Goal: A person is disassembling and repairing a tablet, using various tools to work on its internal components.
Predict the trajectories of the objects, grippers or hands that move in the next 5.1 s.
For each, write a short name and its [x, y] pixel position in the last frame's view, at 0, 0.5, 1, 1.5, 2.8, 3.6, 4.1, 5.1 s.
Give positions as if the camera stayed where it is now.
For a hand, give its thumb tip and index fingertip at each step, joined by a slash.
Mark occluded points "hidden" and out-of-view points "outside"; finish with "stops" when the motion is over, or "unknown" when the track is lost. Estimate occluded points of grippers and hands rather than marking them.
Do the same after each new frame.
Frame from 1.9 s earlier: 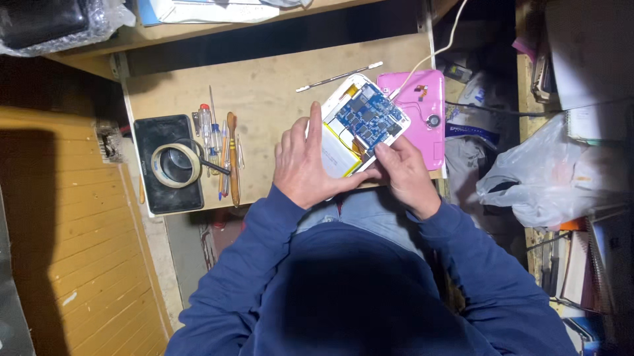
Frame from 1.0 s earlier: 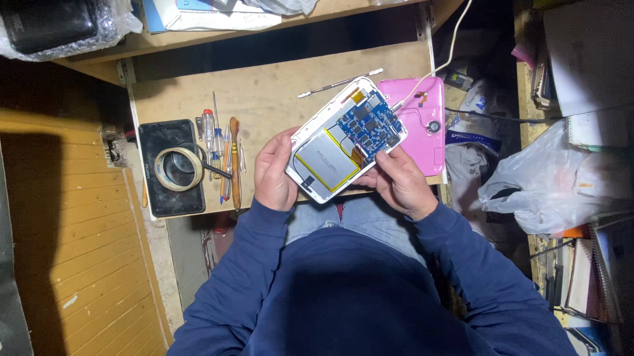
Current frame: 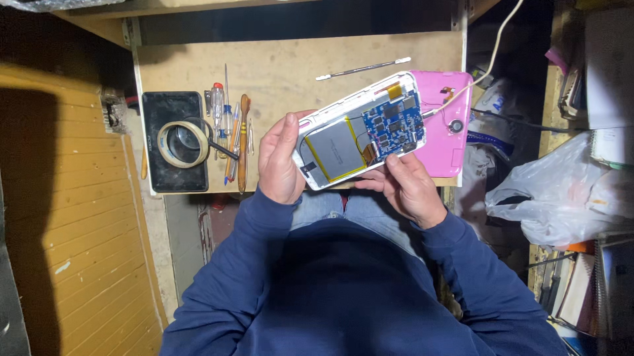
opened white tablet with blue circuit board: [359, 132] [357, 131] [361, 131] [356, 126] [358, 144] [348, 137] [357, 128] [341, 134]
wooden-handled brush: [243, 141] [243, 141] [243, 141] [243, 141] [243, 141] [243, 141] [243, 146] [362, 125]
left hand: [292, 117]/[313, 109] [282, 116]/[316, 108] [279, 117]/[312, 106] [294, 114]/[309, 113] [304, 122]/[321, 116] [298, 118]/[312, 118] [357, 130]/[363, 128] [296, 117]/[310, 113]
right hand: [387, 156]/[380, 154] [390, 157]/[382, 158] [393, 158]/[385, 156] [392, 164]/[386, 178] [417, 118]/[412, 116] [339, 147]/[332, 128] [244, 131]/[255, 137] [355, 138]/[352, 130]

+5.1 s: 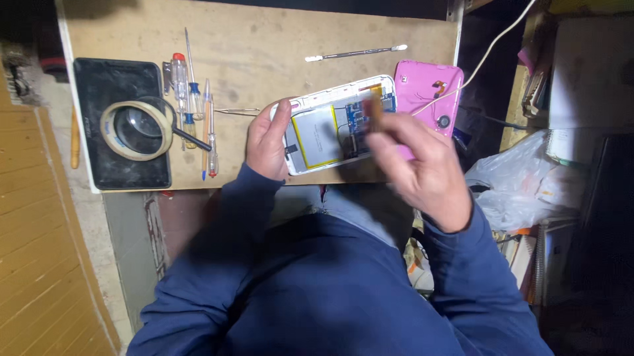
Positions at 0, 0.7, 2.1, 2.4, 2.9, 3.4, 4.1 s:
opened white tablet with blue circuit board: [335, 126] [337, 124] [336, 123] [338, 125] [340, 124] [364, 134] [376, 130]
wooden-handled brush: [377, 124] [401, 118] [401, 113] [405, 110] [418, 113] [460, 118] [408, 131]
left hand: [285, 104]/[299, 100] [287, 104]/[301, 99] [286, 101]/[300, 101] [286, 103]/[300, 103] [284, 102]/[297, 103] [304, 121]/[315, 117] [366, 111]/[375, 111]
right hand: [370, 139]/[364, 129] [399, 127]/[400, 117] [401, 123]/[402, 113] [403, 123]/[403, 113] [417, 119]/[415, 110] [427, 112]/[422, 134] [415, 139]/[412, 127]

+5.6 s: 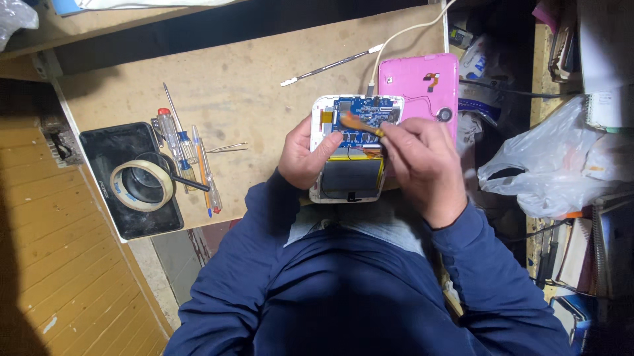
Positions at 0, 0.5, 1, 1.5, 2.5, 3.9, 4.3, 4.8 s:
wooden-handled brush: [377, 132] [392, 124] [401, 117] [399, 123] [400, 129] [431, 150] [398, 141] [394, 149]
right hand: [389, 135]/[387, 125] [399, 130]/[398, 120] [405, 126]/[405, 117] [403, 132]/[403, 122] [410, 133]/[408, 125] [417, 155]/[414, 143] [401, 148]/[402, 135] [401, 152]/[401, 141]

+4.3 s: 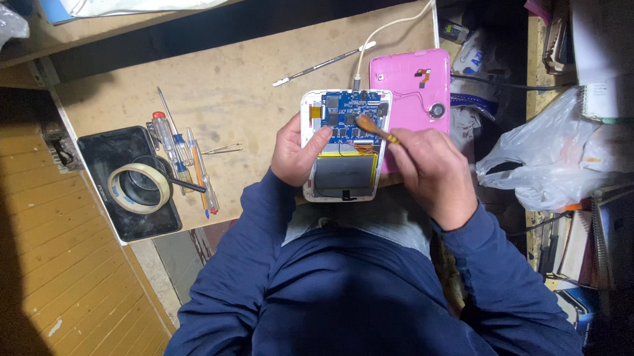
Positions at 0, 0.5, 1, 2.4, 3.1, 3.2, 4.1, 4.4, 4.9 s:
wooden-handled brush: [389, 137] [386, 145] [398, 136] [366, 108] [369, 106] [370, 105] [413, 101] stops
right hand: [393, 145]/[392, 132] [393, 148]/[392, 137] [400, 146]/[398, 133] [373, 115]/[374, 103] [379, 115]/[377, 105] [380, 114]/[378, 104] [421, 109]/[416, 93] [420, 109]/[419, 91] [423, 110]/[423, 92]

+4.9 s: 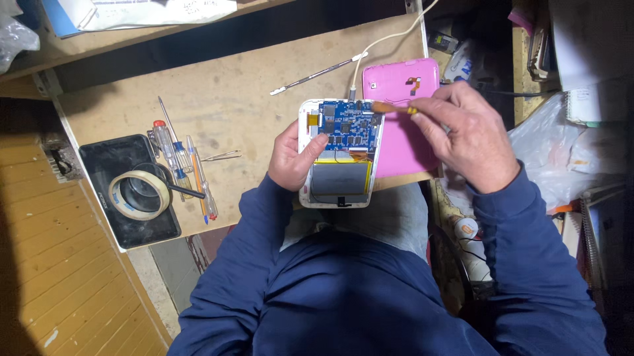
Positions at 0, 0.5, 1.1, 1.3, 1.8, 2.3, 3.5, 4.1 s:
opened white tablet with blue circuit board: [339, 153] [343, 157] [345, 168] [343, 162] [344, 171] [348, 166] [345, 162] [346, 157]
wooden-handled brush: [409, 111] [413, 112] [411, 114] [411, 111] [414, 124] [410, 119] [397, 129] [402, 127]
left hand: [325, 137]/[331, 118] [334, 135]/[335, 132] [341, 144]/[337, 141] [337, 143]/[334, 138] [340, 147]/[337, 141] [345, 146]/[340, 142] [342, 140]/[341, 138] [339, 131]/[335, 135]
right hand: [415, 116]/[415, 99] [417, 119]/[414, 108] [415, 124]/[411, 114] [415, 124]/[412, 112] [420, 130]/[418, 118] [415, 127]/[412, 117] [402, 136]/[397, 126] [406, 135]/[404, 124]

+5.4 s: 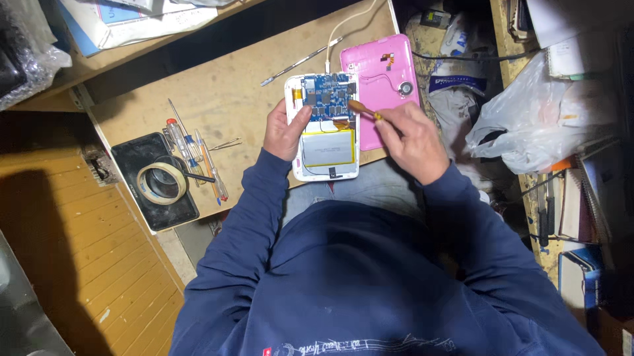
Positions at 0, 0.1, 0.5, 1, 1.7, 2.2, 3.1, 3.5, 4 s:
wooden-handled brush: [375, 116] [371, 127] [380, 116] [375, 118] [363, 118] [343, 116] [338, 116] [339, 107] [340, 108]
left hand: [315, 106]/[314, 108] [314, 105]/[312, 108] [315, 107]/[311, 110] [310, 106]/[310, 107] [311, 108]/[312, 107] [283, 106]/[317, 112] stops
right hand: [380, 127]/[377, 120] [375, 131]/[373, 124] [382, 125]/[379, 117] [380, 125]/[377, 117] [369, 124]/[366, 115] [351, 121]/[347, 111] [347, 116]/[345, 108] stops

